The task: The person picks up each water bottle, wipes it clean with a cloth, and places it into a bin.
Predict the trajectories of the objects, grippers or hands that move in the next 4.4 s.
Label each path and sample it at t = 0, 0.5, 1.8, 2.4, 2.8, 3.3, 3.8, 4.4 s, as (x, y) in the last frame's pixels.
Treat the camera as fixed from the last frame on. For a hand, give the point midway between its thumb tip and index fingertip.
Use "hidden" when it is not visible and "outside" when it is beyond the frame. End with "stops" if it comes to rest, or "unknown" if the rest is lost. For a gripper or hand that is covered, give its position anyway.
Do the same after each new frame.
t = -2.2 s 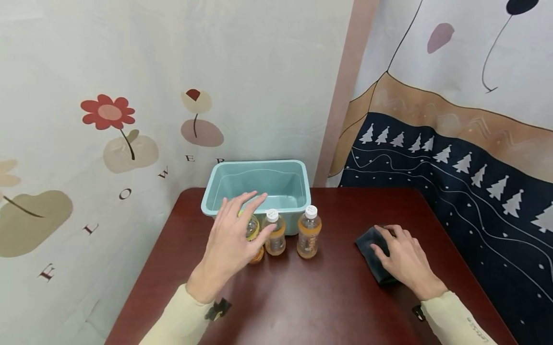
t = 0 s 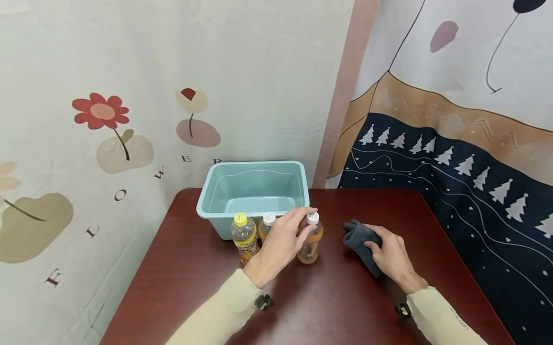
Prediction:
white-capped tea bottle: (310, 241) (314, 243) (314, 245) (317, 246) stops
dark gray cloth: (363, 246) (351, 240) (334, 256) (336, 271) (336, 270) (339, 253) (337, 252) (338, 258)
left hand: (310, 219) (312, 222) (314, 227) (313, 229) stops
right hand: (358, 234) (342, 226) (317, 243) (319, 256) (318, 255) (320, 237) (315, 236) (319, 244)

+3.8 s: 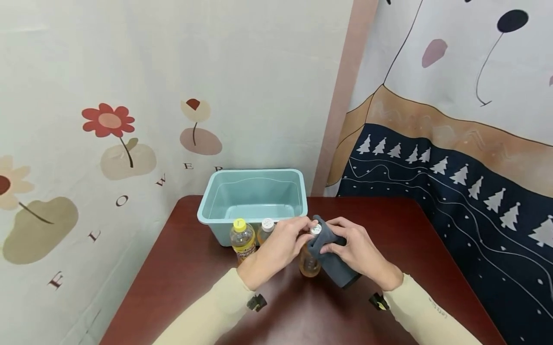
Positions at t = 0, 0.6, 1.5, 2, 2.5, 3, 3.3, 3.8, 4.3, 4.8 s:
dark gray cloth: (333, 256) (334, 263) (334, 279) (334, 276) (336, 262) (335, 256) (335, 256) (336, 259) (334, 267) (333, 278)
right hand: (312, 240) (316, 250) (316, 268) (316, 259) (316, 246) (314, 243) (313, 244) (316, 247) (317, 253) (316, 265)

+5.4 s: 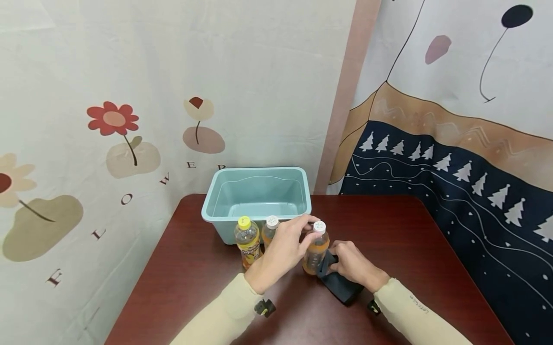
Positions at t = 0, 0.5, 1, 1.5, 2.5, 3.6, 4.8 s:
dark gray cloth: (336, 278) (339, 274) (342, 262) (340, 250) (350, 244) (340, 255) (338, 278)
right hand: (317, 266) (319, 258) (322, 244) (317, 235) (336, 225) (323, 240) (321, 260)

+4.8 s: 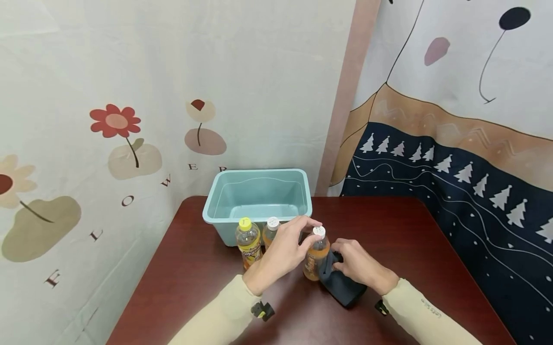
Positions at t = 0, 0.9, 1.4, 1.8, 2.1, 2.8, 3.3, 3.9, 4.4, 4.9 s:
dark gray cloth: (340, 280) (341, 282) (344, 263) (342, 258) (341, 257) (340, 276) (339, 282) (340, 278) (342, 261) (339, 257)
right hand: (322, 261) (321, 261) (324, 244) (322, 239) (321, 240) (322, 258) (320, 266) (320, 258) (322, 244) (319, 240)

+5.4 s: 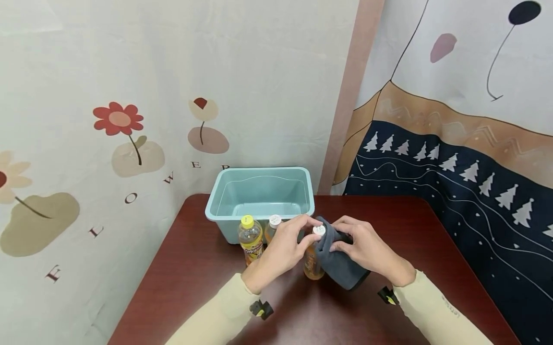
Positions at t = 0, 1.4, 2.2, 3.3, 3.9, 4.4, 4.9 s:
dark gray cloth: (340, 258) (340, 281) (345, 265) (343, 257) (351, 251) (349, 250) (338, 257)
right hand: (321, 242) (321, 262) (324, 246) (322, 239) (333, 235) (333, 231) (323, 236)

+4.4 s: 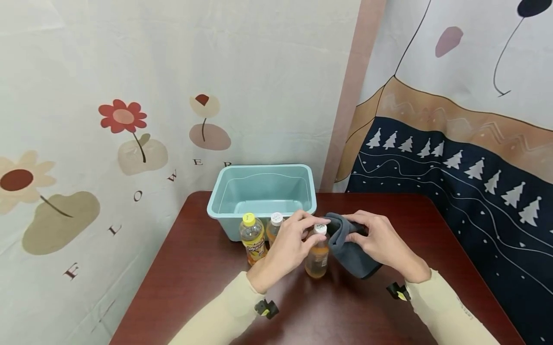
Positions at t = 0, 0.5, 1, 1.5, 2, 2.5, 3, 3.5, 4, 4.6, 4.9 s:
dark gray cloth: (351, 248) (339, 255) (334, 257) (340, 265) (339, 280) (338, 277) (341, 259) (328, 257) (336, 258) (340, 278) (340, 282)
right hand: (334, 229) (324, 234) (319, 238) (322, 246) (321, 260) (319, 258) (318, 242) (312, 241) (318, 241) (321, 260) (320, 263)

